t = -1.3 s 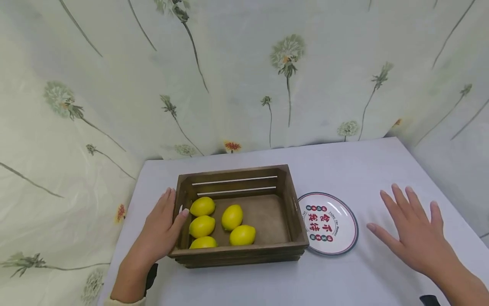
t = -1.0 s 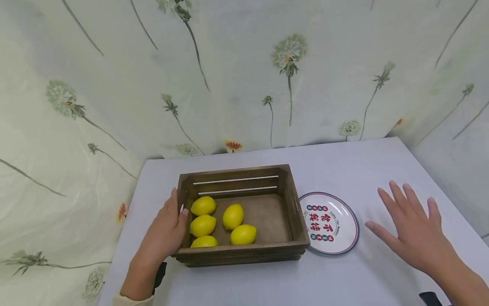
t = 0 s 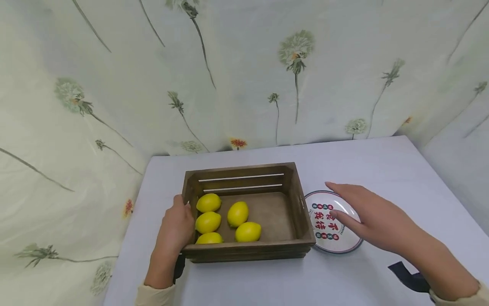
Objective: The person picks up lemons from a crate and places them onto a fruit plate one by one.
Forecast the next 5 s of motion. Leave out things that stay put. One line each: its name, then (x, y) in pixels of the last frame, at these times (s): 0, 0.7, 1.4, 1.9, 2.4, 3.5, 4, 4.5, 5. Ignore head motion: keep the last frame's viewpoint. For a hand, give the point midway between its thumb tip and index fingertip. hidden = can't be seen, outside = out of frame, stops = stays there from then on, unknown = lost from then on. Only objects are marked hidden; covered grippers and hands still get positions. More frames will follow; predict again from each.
right hand: (336, 199) (300, 195) (269, 194) (249, 191) (241, 193) (240, 202) (243, 210) (246, 212) (249, 212)

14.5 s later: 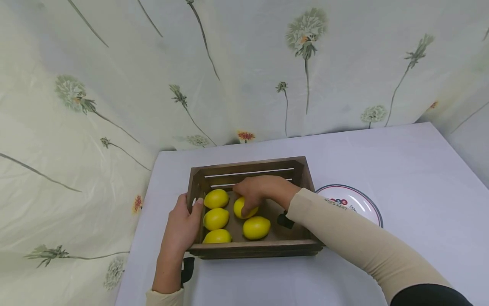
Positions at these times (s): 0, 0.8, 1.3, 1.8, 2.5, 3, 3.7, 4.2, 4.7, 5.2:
yellow lemon: (245, 207) (239, 204) (235, 202) (230, 200) (227, 195) (225, 192) stops
right hand: (250, 206) (247, 202) (242, 202) (239, 201) (235, 196) (233, 194) stops

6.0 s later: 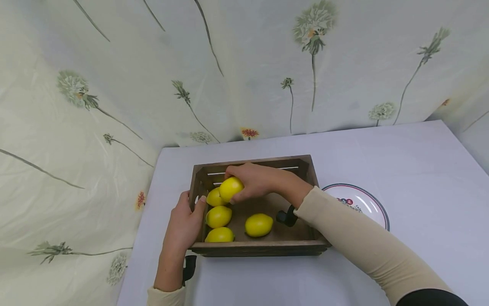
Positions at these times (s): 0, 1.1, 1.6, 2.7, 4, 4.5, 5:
yellow lemon: (232, 190) (233, 190) (232, 190) (281, 171) (349, 210) (348, 216) (347, 219)
right hand: (240, 191) (241, 191) (239, 191) (285, 176) (352, 207) (350, 213) (349, 216)

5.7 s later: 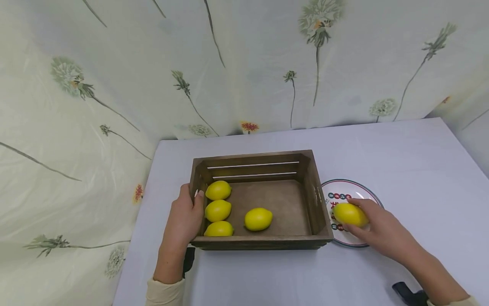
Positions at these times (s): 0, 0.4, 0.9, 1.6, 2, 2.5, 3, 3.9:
right hand: (351, 212) (353, 211) (357, 200) (304, 176) (255, 182) (246, 210) (261, 221) (261, 218)

